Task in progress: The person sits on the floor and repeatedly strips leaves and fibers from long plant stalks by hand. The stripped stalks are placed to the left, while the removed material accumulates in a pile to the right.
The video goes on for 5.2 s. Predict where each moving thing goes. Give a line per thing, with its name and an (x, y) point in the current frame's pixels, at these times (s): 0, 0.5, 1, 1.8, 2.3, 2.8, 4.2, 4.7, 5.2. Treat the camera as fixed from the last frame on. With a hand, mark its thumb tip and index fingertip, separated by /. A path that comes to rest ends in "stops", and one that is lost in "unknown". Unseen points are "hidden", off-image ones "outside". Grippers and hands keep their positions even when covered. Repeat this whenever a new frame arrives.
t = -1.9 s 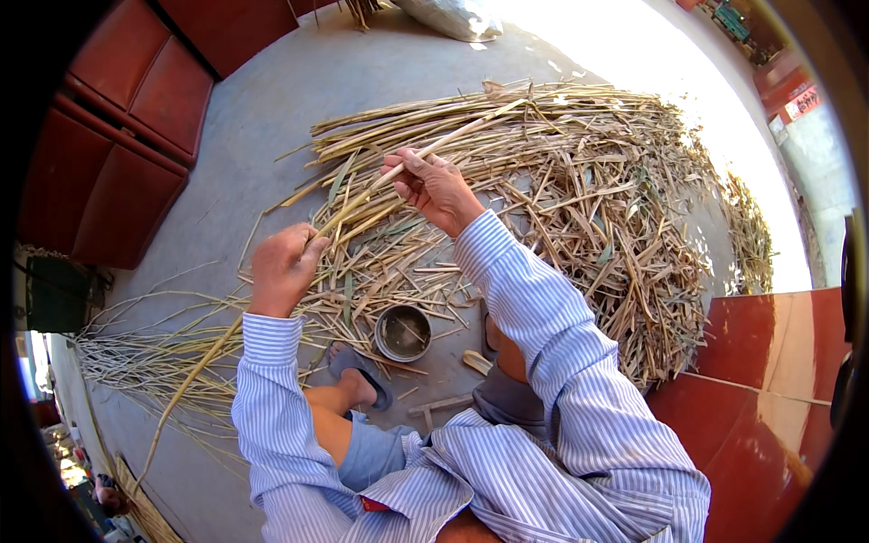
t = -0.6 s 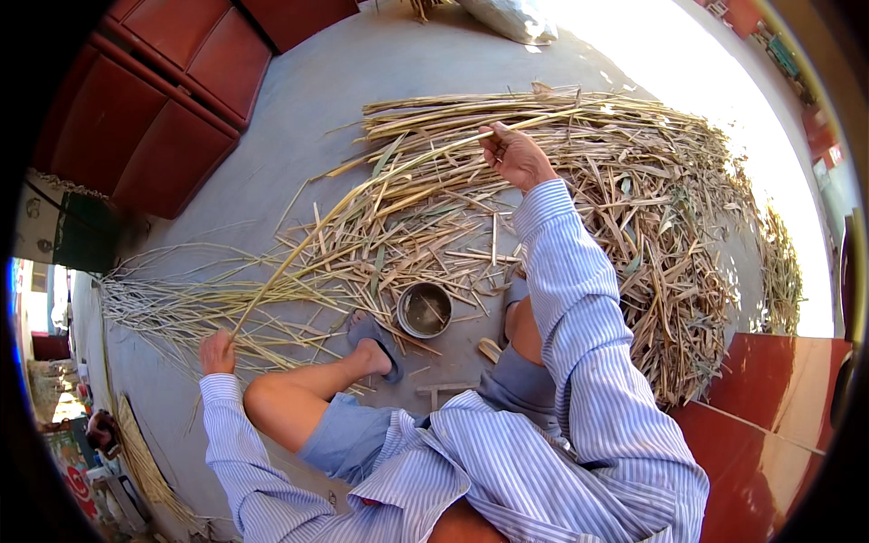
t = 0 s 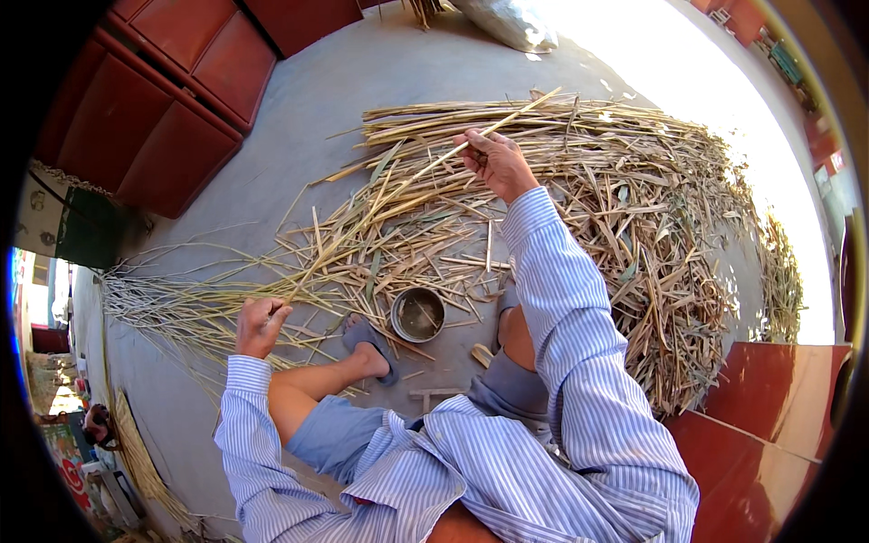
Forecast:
long thin yellow plant stalk: (369, 214) (291, 317) (236, 289) hidden hidden hidden hidden hidden hidden
long plant stalk with dry leaf sheaths: hidden hidden hidden hidden hidden hidden (405, 215) (387, 213) (326, 228)
left hand: (287, 311)/(279, 310) (266, 335)/(262, 332) (150, 299)/(152, 294) (348, 314)/(335, 306) (339, 308)/(337, 292) (339, 321)/(340, 293) (355, 239)/(340, 233) (359, 232)/(339, 229) (366, 219)/(341, 222)
right hand: (475, 130)/(466, 134) (567, 163)/(562, 167) (371, 215)/(369, 222) (444, 256)/(443, 257) (454, 245)/(457, 245) (452, 182)/(460, 179) (500, 176)/(492, 182) (506, 169)/(494, 179) (550, 162)/(541, 161)

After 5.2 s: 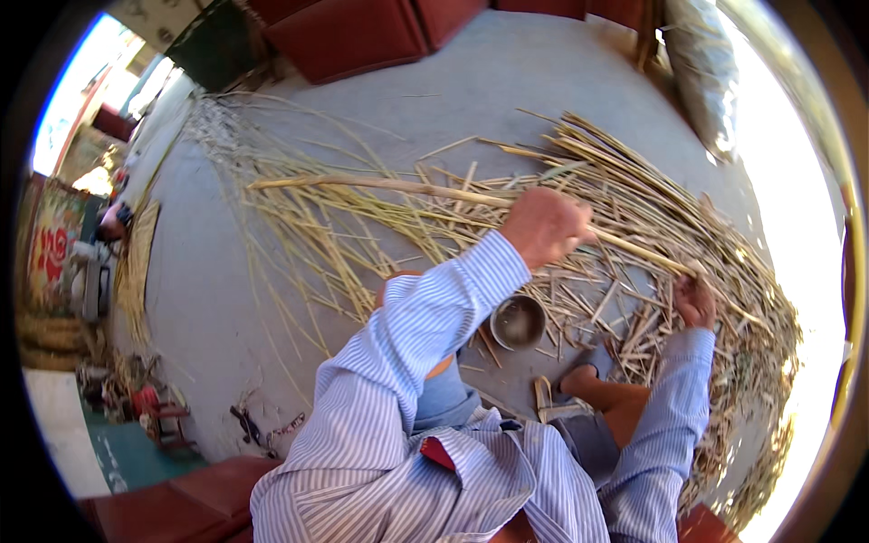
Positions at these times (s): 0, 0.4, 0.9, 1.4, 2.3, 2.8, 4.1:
long plant stalk with dry leaf sheaths: (505, 204) (504, 223) (514, 200) (588, 209) (622, 229) (590, 215) (606, 210)
left hand: (594, 241)/(566, 226) (584, 250)/(572, 241) (597, 241)/(584, 221) (625, 192)/(611, 191) (537, 196)/(521, 191) (572, 216)/(552, 208) (586, 210)/(575, 201)
right hand: (699, 271)/(692, 264) (702, 267)/(697, 266) (677, 240)/(668, 239) (684, 245)/(672, 244) (717, 269)/(710, 263) (692, 235)/(683, 230) (675, 224)/(663, 220)

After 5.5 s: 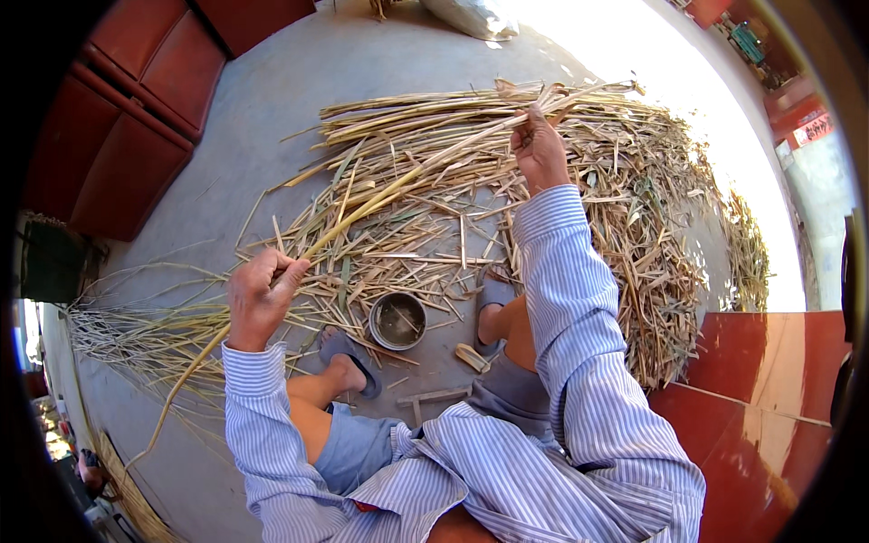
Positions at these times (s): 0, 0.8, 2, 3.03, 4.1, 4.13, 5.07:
long plant stalk with dry leaf sheaths: (339, 228) (334, 227) (344, 216) (371, 220) (365, 211) (369, 207) (372, 207)
left hand: (303, 264)/(289, 269) (313, 259)/(298, 262) (338, 229)/(328, 231) (364, 229)/(352, 232) (349, 229)/(339, 229) (348, 232)/(338, 232) (364, 224)/(353, 225)
right hand: (535, 104)/(525, 108) (442, 131)/(437, 144) (399, 155)/(389, 159) (506, 112)/(492, 117) (574, 126)/(558, 127) (566, 126)/(549, 128) (419, 153)/(416, 163)

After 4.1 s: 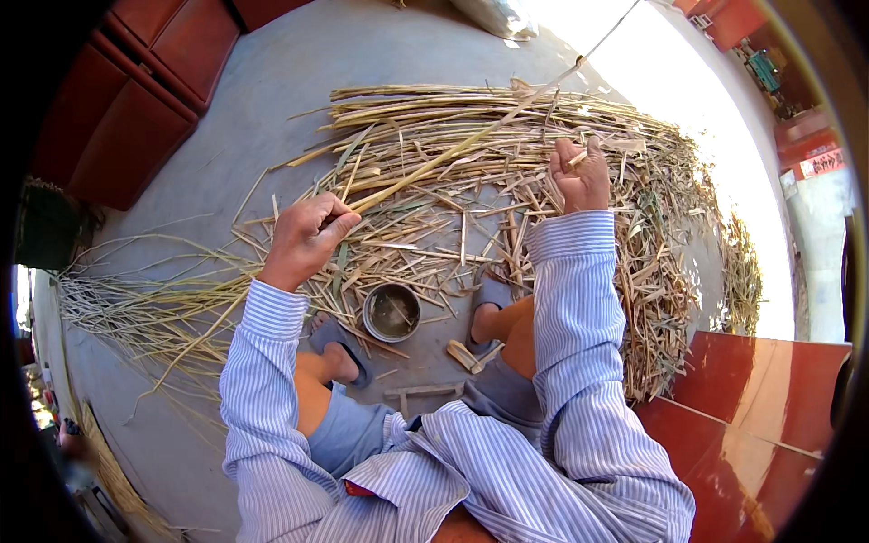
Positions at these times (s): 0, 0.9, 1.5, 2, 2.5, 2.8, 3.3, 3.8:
long plant stalk with dry leaf sheaths: (373, 198) (376, 198) (357, 189) (347, 184) (362, 206) (371, 211) (370, 214) (375, 232)
left hand: (350, 222)/(339, 221) (367, 215)/(356, 215) (320, 223)/(308, 230) (298, 217)/(290, 217) (352, 223)/(340, 225) (363, 225)/(349, 227) (364, 228)/(350, 230) (357, 248)/(343, 247)
right hand: (578, 133)/(560, 133) (429, 146)/(425, 156) (488, 118)/(472, 120) (527, 122)/(515, 130) (488, 123)/(475, 126) (466, 134)/(459, 139) (454, 138)/(445, 147) (557, 124)/(550, 130)

